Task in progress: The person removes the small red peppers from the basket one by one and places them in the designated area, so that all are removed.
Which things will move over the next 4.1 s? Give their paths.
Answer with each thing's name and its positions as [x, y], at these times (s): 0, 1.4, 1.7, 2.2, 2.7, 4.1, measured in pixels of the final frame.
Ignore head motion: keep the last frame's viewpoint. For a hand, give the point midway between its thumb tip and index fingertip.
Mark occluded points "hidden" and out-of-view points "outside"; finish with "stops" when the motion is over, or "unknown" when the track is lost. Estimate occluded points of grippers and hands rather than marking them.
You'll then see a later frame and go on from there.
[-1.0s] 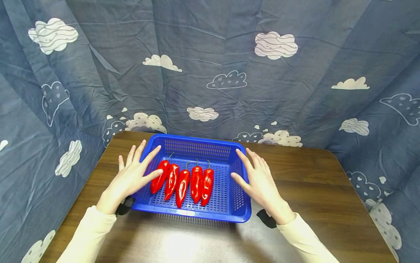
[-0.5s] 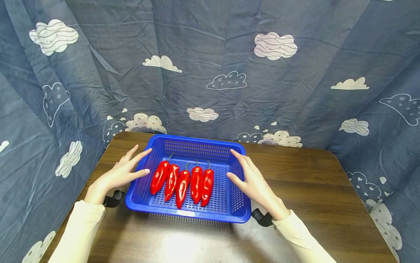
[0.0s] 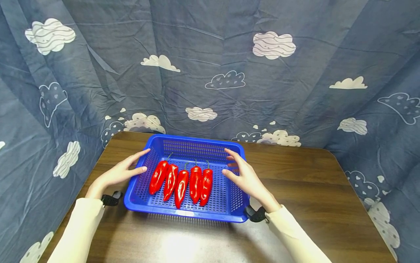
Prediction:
right hand: [229, 160] [217, 160] [215, 164] [212, 172] [209, 176] [208, 170]

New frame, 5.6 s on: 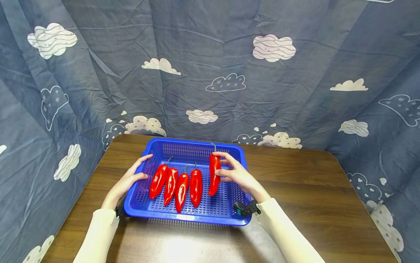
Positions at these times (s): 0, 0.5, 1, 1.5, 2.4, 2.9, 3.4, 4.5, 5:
red pepper: [215, 175] [224, 173] [232, 173] [240, 172] [253, 173] [259, 175] [258, 182] [257, 189] [259, 190]
right hand: [220, 162] [230, 161] [240, 161] [247, 161] [261, 161] [265, 164] [266, 171] [263, 177] [263, 178]

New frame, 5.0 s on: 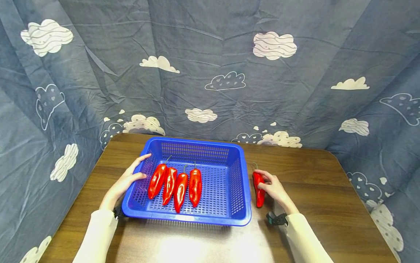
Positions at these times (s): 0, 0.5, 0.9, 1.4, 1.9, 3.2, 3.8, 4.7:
right hand: [262, 177] [260, 178] [262, 176] [265, 175] [266, 170] [254, 161] [241, 159] [223, 160]

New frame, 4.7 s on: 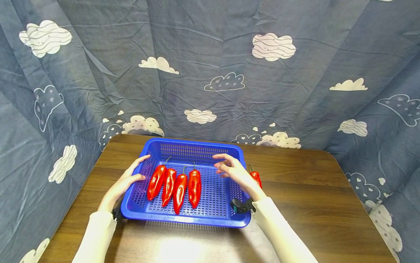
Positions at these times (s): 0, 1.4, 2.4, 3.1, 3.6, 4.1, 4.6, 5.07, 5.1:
red pepper: [194, 188] [194, 188] [194, 189] [192, 190] [192, 185] [193, 181] [196, 179] [200, 177] [200, 177]
right hand: [222, 161] [206, 167] [198, 179] [197, 181] [198, 176] [198, 172] [200, 169] [205, 167] [205, 166]

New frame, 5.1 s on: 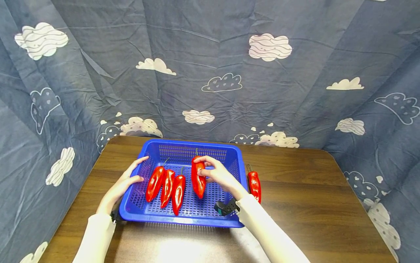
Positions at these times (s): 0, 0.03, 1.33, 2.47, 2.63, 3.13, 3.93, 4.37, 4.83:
red pepper: [198, 178] [198, 178] [216, 174] [235, 174] [237, 174] [244, 175] [255, 178] [260, 180] [263, 182]
right hand: [203, 167] [203, 167] [221, 164] [241, 164] [243, 163] [250, 165] [260, 167] [264, 169] [267, 171]

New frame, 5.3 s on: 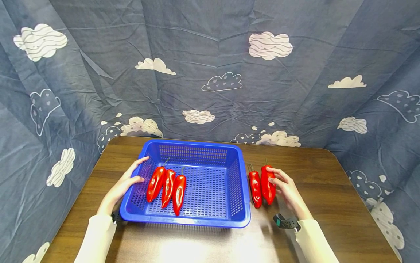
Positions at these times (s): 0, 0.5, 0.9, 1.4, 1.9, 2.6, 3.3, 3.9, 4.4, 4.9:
right hand: [272, 174] [274, 177] [275, 178] [274, 180] [278, 178] [277, 172] [269, 167] [261, 162] [251, 159] [238, 160]

